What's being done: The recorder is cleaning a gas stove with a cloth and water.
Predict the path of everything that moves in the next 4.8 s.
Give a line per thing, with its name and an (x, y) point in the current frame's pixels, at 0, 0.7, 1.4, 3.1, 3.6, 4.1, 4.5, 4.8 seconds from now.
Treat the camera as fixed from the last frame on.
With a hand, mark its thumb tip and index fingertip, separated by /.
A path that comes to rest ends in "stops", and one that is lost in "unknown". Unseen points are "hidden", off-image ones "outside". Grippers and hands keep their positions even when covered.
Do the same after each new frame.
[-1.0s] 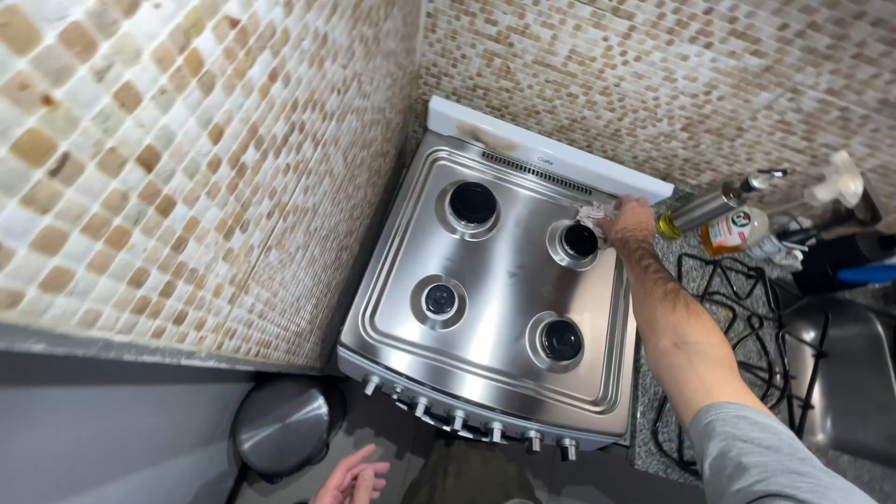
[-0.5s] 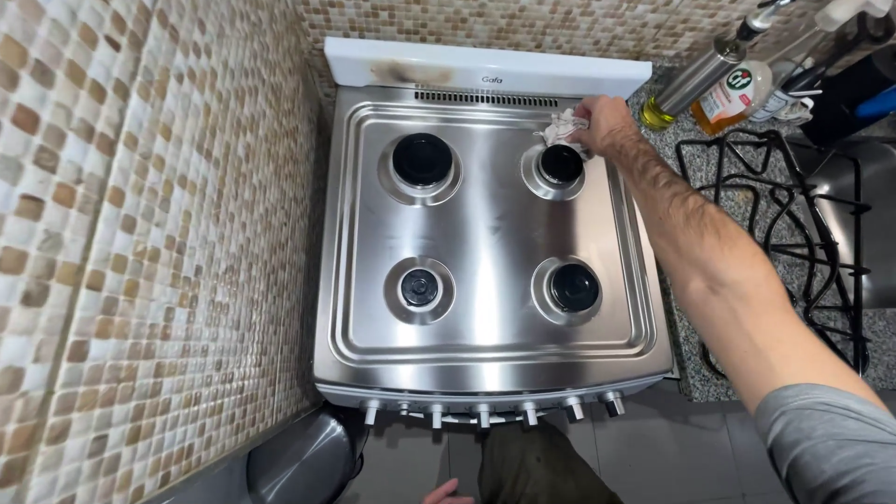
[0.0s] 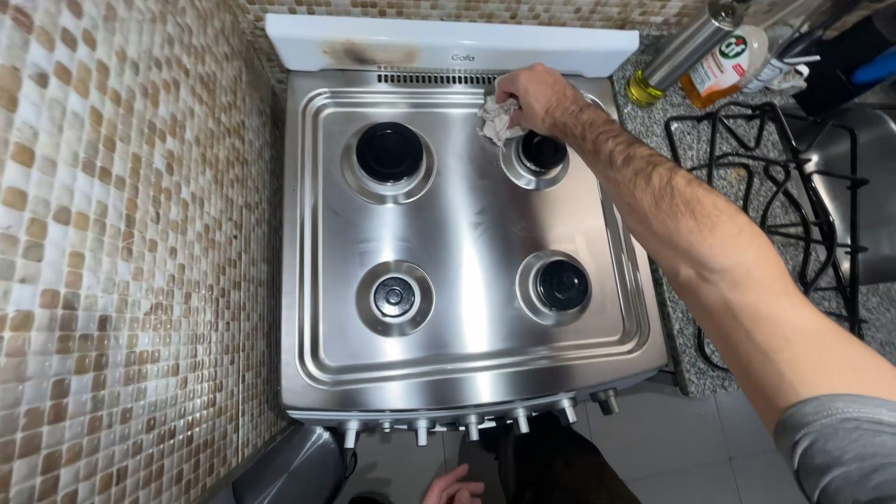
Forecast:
crumpled off-white cloth: (500, 119) (490, 167) (614, 97) (315, 76) (559, 74) (589, 153) (581, 206) (586, 292)
left hand: (468, 488)/(464, 465) (455, 496)/(452, 472) (429, 493)/(428, 470) unknown
right hand: (522, 118)/(504, 101) (513, 171)/(490, 153) (647, 99)/(639, 78) (324, 65)/(298, 50) (562, 54)/(569, 30) (598, 150)/(601, 125) (597, 216)/(566, 185) (596, 303)/(572, 270)

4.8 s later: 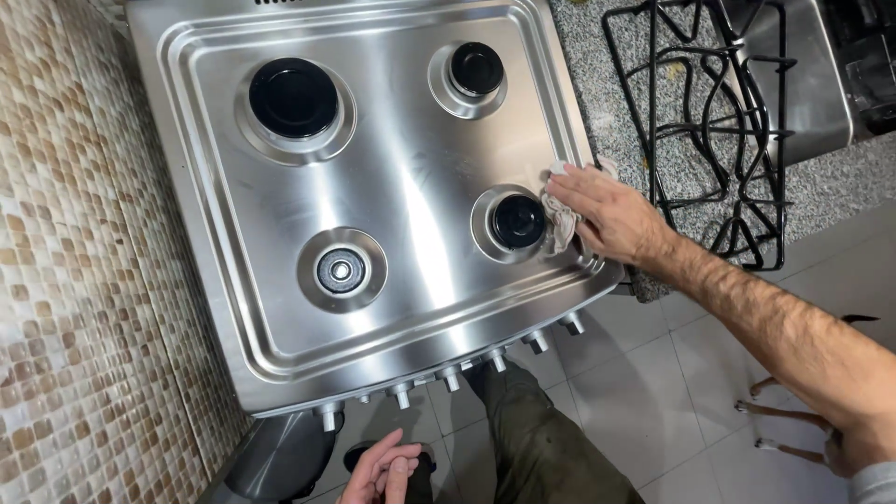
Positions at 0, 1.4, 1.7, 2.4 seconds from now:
crumpled off-white cloth: (564, 209) (434, 266) (407, 334) outside
left hand: (401, 463)/(396, 438) outside/(368, 494) outside/(375, 502) outside
right hand: (575, 220)/(548, 185) (453, 283)/(440, 239) (410, 342)/(396, 313) outside/(360, 482)

